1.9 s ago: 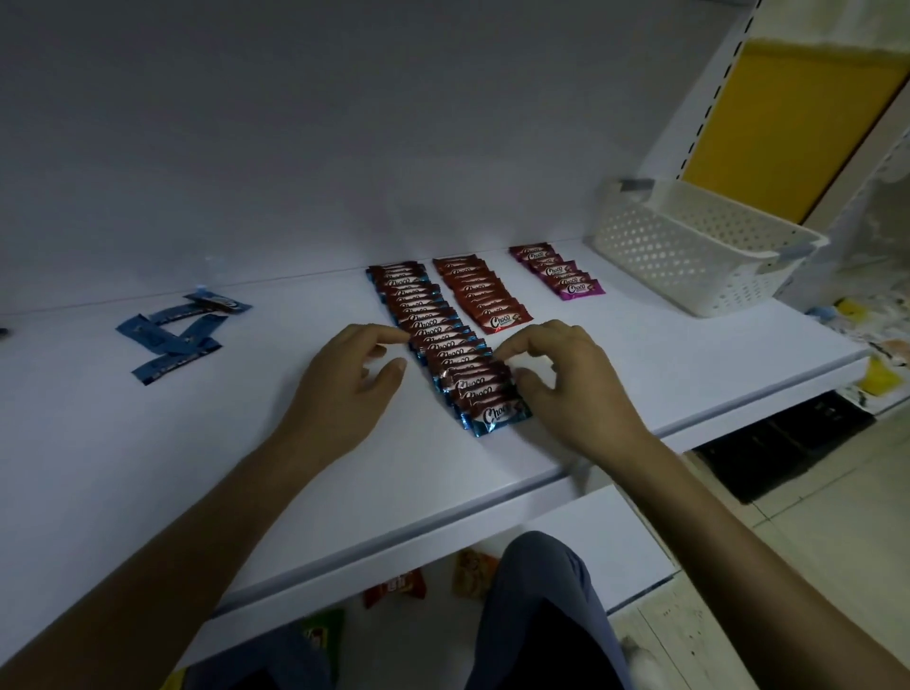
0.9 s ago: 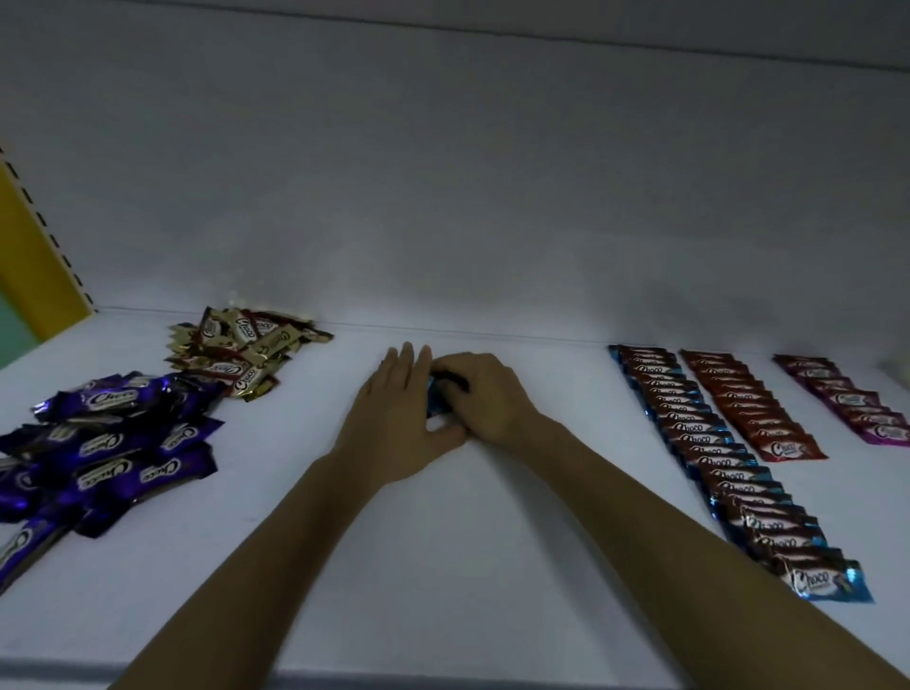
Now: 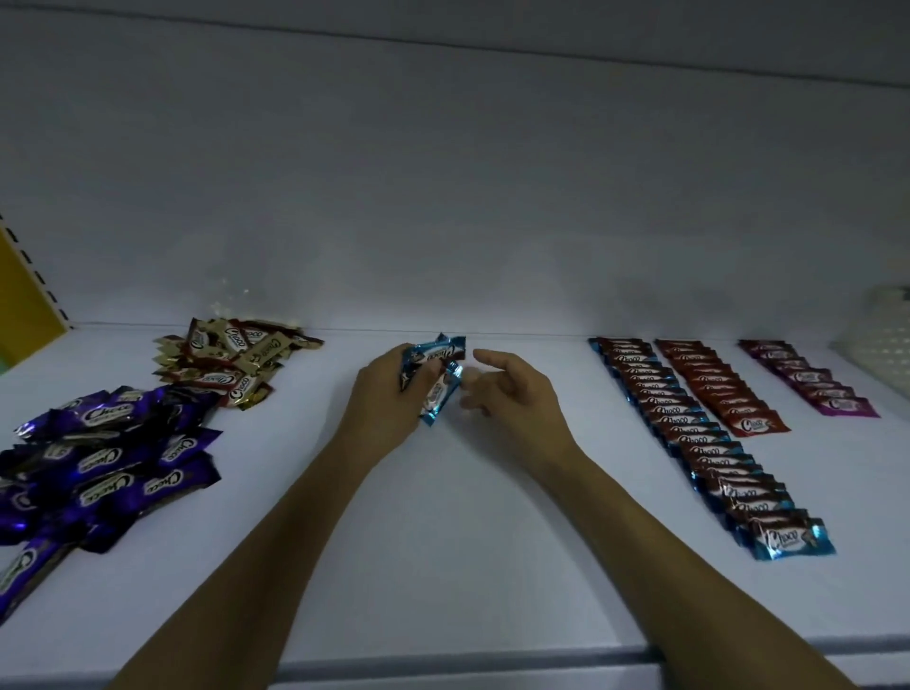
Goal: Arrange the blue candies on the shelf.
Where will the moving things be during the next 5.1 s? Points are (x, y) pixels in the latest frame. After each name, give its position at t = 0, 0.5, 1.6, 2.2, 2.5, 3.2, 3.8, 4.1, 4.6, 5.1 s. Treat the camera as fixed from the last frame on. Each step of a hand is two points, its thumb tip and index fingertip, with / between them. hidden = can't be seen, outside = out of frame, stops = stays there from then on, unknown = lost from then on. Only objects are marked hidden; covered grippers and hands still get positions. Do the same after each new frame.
bunch of blue candies: (434, 373) (543, 354) (513, 352) (524, 368) (519, 359) (517, 359) (517, 356) (523, 361) (533, 376) (508, 373)
blue candy bar: hidden (584, 352) (549, 345) (558, 341) (563, 338) (563, 338) hidden hidden hidden hidden
blue candy bar: hidden hidden hidden (557, 323) (605, 374) (554, 378) (561, 346) (563, 345) (567, 342) (572, 339)
blue candy bar: hidden hidden hidden hidden hidden hidden hidden (536, 320) (559, 341) (605, 347)
left hand: (435, 355)/(439, 354) (541, 323)/(558, 325) (511, 332)/(519, 336) (531, 344)/(537, 349) (511, 339)/(523, 345) (502, 333)/(517, 341) (508, 335)/(522, 338) (514, 335)/(530, 322) (533, 347)/(537, 338) (526, 342)/(530, 344)
right hand: (466, 378)/(467, 359) (563, 355)/(568, 351) (541, 354)/(554, 341) (566, 325)/(567, 324) (582, 343)/(587, 357) (566, 367)/(564, 360) (586, 341)/(577, 330) (536, 327)/(530, 341) (576, 348)/(564, 332) (601, 344)/(591, 343)

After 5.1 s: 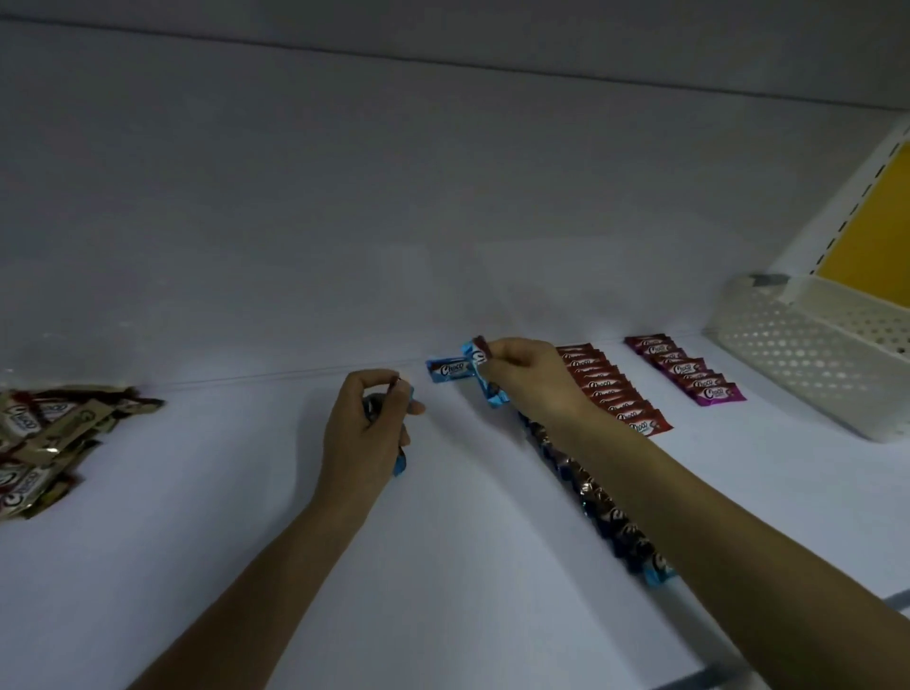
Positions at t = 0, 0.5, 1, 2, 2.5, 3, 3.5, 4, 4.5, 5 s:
bunch of blue candies: (381, 415) (382, 408) (378, 391) hidden hidden hidden hidden hidden hidden hidden
blue candy bar: (485, 371) (452, 399) (445, 378) stops
blue candy bar: hidden hidden hidden (459, 399) (455, 434) (455, 427) (450, 392) (452, 385) (457, 384) (462, 383)
blue candy bar: hidden hidden hidden hidden hidden (403, 429) (382, 397) (390, 400) (406, 399) (466, 404)
left hand: (398, 377)/(402, 379) (383, 375)/(383, 370) (378, 370)/(385, 369) (378, 377)/(384, 354) (380, 383)/(385, 357) (380, 406)/(381, 368) (372, 402)/(357, 357) (382, 404)/(375, 351) (379, 406)/(367, 347) (408, 398)/(405, 361)
right hand: (484, 366)/(473, 366) (454, 384)/(442, 372) (461, 367)/(447, 358) (465, 391)/(451, 382) (451, 431)/(460, 426) (459, 416)/(460, 415) (455, 376)/(457, 373) (461, 366)/(453, 359) (412, 392)/(406, 367) (473, 388)/(469, 385)

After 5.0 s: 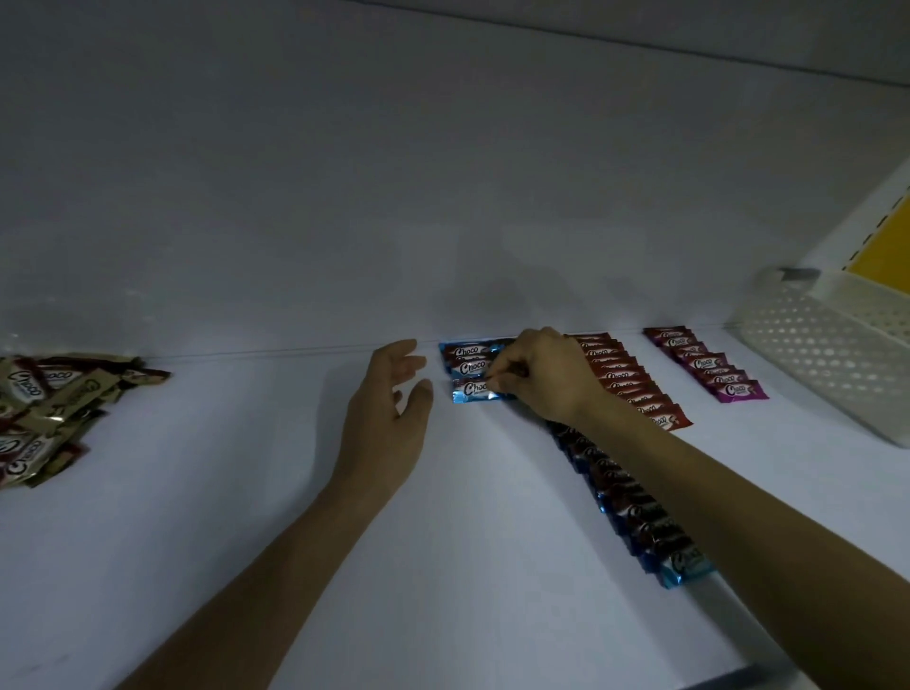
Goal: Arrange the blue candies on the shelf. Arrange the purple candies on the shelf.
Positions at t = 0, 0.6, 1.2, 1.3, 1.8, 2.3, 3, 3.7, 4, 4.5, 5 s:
bunch of purple candies: hidden hidden hidden hidden outside outside outside outside outside (268, 462) (235, 421)
left hand: (422, 382)/(420, 343) (414, 385)/(414, 347) (233, 515)/(223, 442) (157, 558)/(143, 484) outside outside outside outside outside (308, 435)/(311, 414) (257, 398)/(245, 362)
right hand: (487, 374)/(483, 371) (494, 357)/(495, 352) (321, 475)/(316, 426) (258, 491)/(253, 439) (23, 570)/(26, 513) (28, 574)/(34, 520) (33, 580)/(37, 530) (36, 583)/(39, 533) (99, 448)/(62, 467) (379, 406)/(375, 429) (405, 415)/(400, 388)

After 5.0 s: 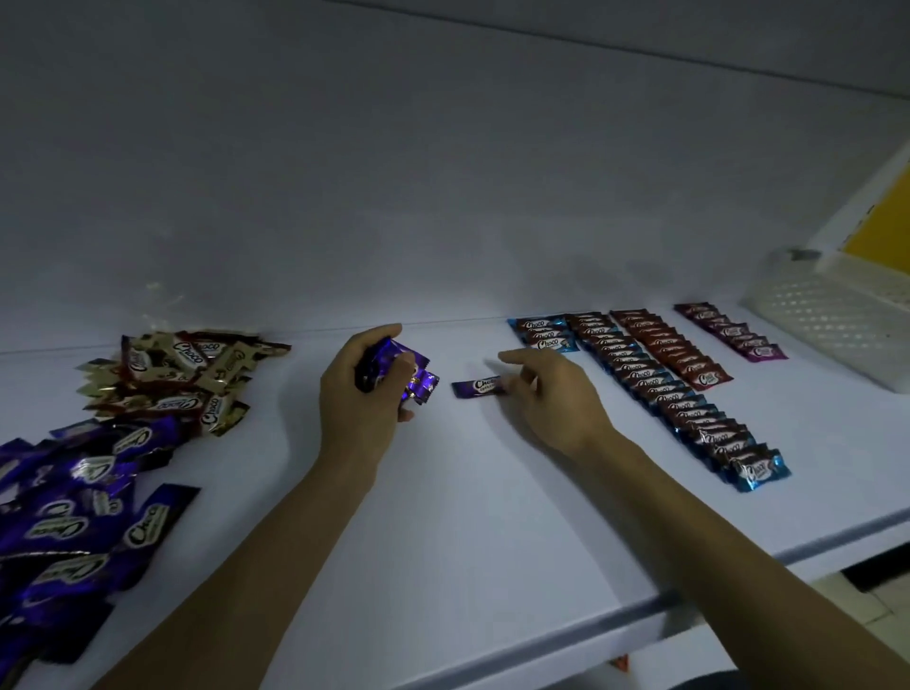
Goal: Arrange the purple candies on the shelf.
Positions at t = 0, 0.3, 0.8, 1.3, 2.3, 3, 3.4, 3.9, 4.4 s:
bunch of purple candies: (397, 373) (395, 369) (394, 366) (391, 362) (403, 354) (409, 347) (395, 347) stops
purple candy bar: (479, 387) (445, 360) (441, 327) (457, 326) (476, 326) hidden hidden hidden hidden
purple candy bar: hidden hidden hidden hidden (487, 366) (474, 312) (465, 289) stops
purple candy bar: hidden hidden hidden hidden hidden hidden (441, 345) (467, 345) (481, 351)
left hand: (403, 357)/(397, 326) (403, 355)/(395, 318) (405, 354)/(393, 317) (397, 353)/(372, 303) (415, 349)/(389, 302) (423, 345)/(399, 299) (415, 341)/(391, 300) (412, 343)/(388, 307) (412, 344)/(387, 310)
right hand: (510, 373)/(499, 352) (463, 348)/(455, 341) (435, 333)/(442, 332) (452, 327)/(449, 333) (491, 371)/(479, 365) (491, 334)/(481, 315) (455, 340)/(444, 335) (470, 344)/(478, 331) (497, 343)/(489, 335)

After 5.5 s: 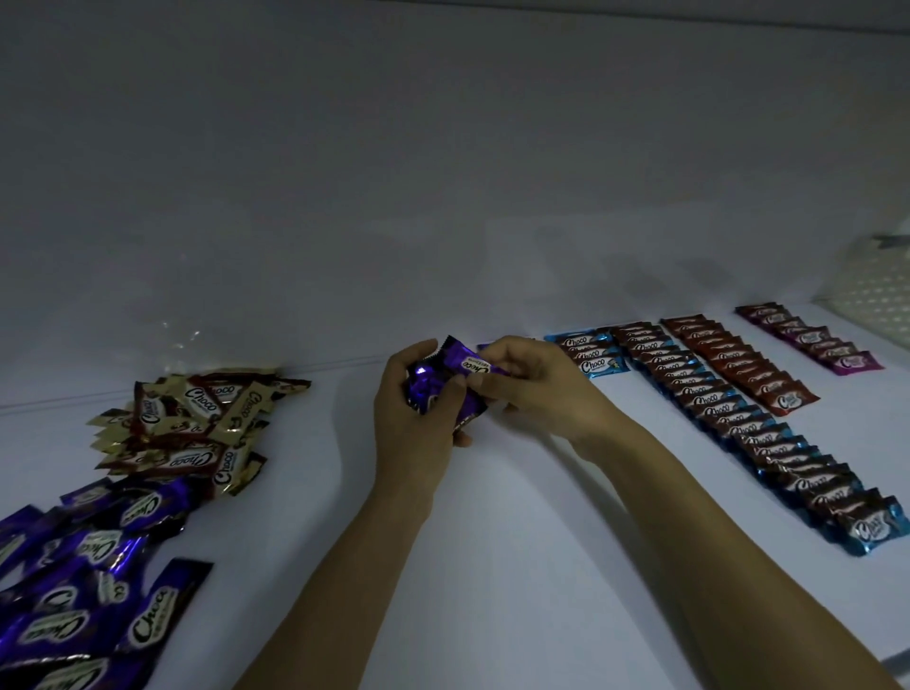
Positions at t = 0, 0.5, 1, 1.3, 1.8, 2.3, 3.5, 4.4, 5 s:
bunch of purple candies: (435, 390) (437, 390) (430, 386) (433, 386) (417, 392) (435, 385) (444, 388) (455, 402) (444, 400)
purple candy bar: (471, 361) (501, 370) (508, 403) (519, 386) hidden hidden (520, 372) stops
purple candy bar: hidden hidden hidden hidden hidden (476, 374) (530, 403) hidden hidden
left hand: (457, 377)/(437, 341) (459, 374)/(435, 344) (454, 370)/(425, 340) (455, 371)/(426, 340) (423, 366)/(417, 333) (453, 372)/(424, 336) (455, 364)/(429, 344) (468, 368)/(478, 368) (459, 378)/(456, 349)
right hand: (469, 379)/(470, 374) (504, 379)/(500, 367) (522, 390)/(512, 372) (535, 375)/(528, 360) (468, 348)/(456, 396) (472, 378)/(467, 373) (531, 395)/(530, 389) (482, 376)/(478, 378) (507, 366)/(504, 348)

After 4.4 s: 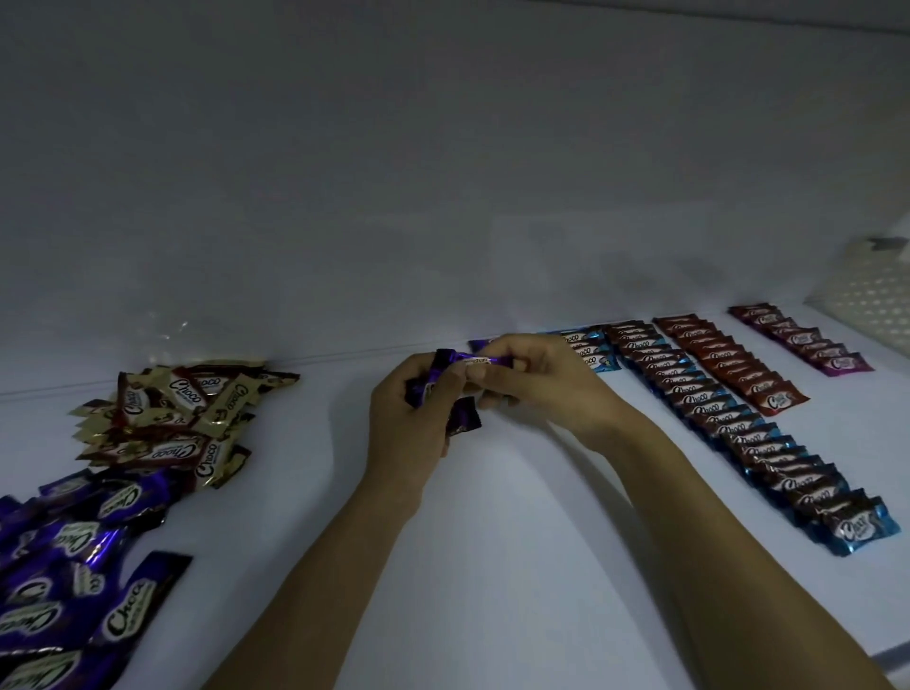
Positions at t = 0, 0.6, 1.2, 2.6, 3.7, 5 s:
bunch of purple candies: (444, 397) (433, 395) (433, 389) (434, 386) (433, 372) hidden
purple candy bar: (476, 366) (484, 357) (536, 393) (512, 390) (512, 390) hidden
purple candy bar: hidden hidden hidden (475, 358) (533, 392) (530, 403)
purple candy bar: hidden hidden hidden hidden (444, 358) (486, 361)
left hand: (457, 363)/(467, 363) (448, 373)/(446, 344) (454, 364)/(433, 347) (456, 376)/(464, 356) (441, 366)/(449, 354) (454, 363)/(478, 369)
right hand: (471, 371)/(467, 374) (497, 361)/(494, 344) (538, 397)/(524, 381) (491, 350)/(487, 350) (544, 393)/(525, 387) (525, 354)/(519, 362)

